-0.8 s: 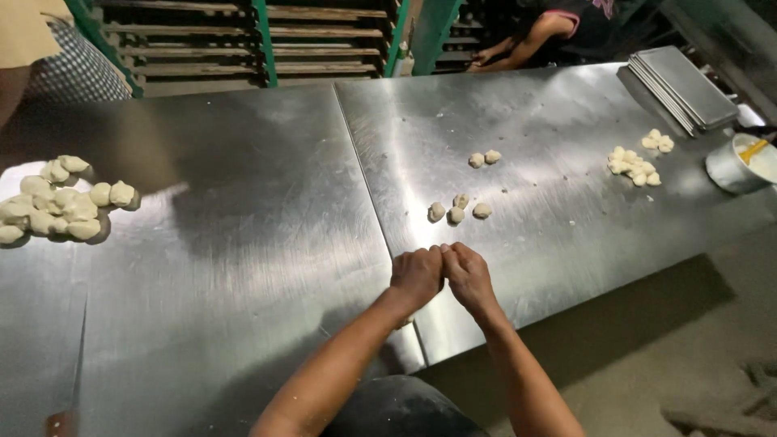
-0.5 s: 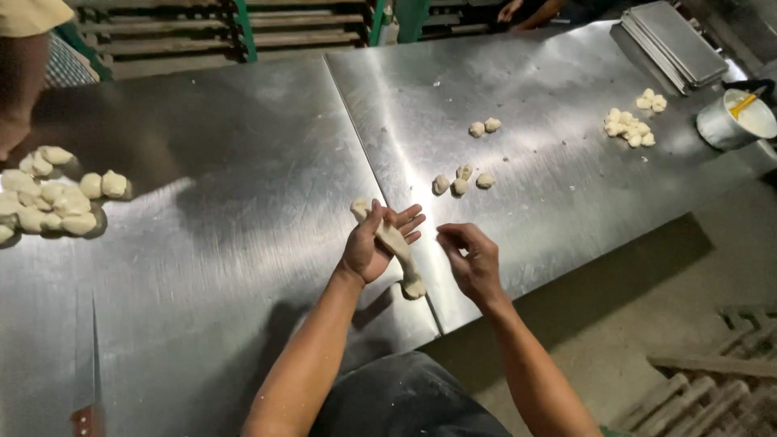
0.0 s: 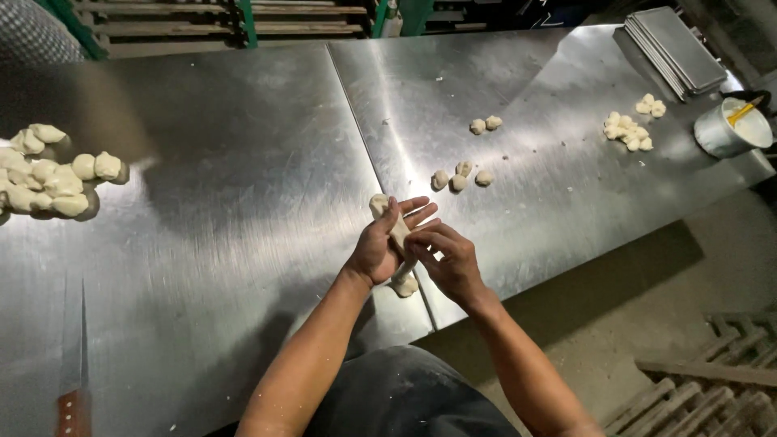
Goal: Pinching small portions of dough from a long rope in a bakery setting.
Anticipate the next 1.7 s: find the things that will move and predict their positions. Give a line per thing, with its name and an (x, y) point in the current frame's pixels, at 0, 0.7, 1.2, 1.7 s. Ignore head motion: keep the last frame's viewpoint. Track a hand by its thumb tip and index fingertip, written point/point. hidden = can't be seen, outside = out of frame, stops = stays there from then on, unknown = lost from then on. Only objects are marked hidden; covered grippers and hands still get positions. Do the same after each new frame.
long rope of dough: (398, 238) (420, 240) (417, 241) (405, 264)
left hand: (388, 200)/(425, 203) (425, 203)/(454, 213) (422, 208)/(448, 223) (413, 224)/(438, 246)
right hand: (410, 249)/(407, 239) (430, 248)/(438, 244) (423, 257)/(435, 246) (417, 280)/(417, 274)

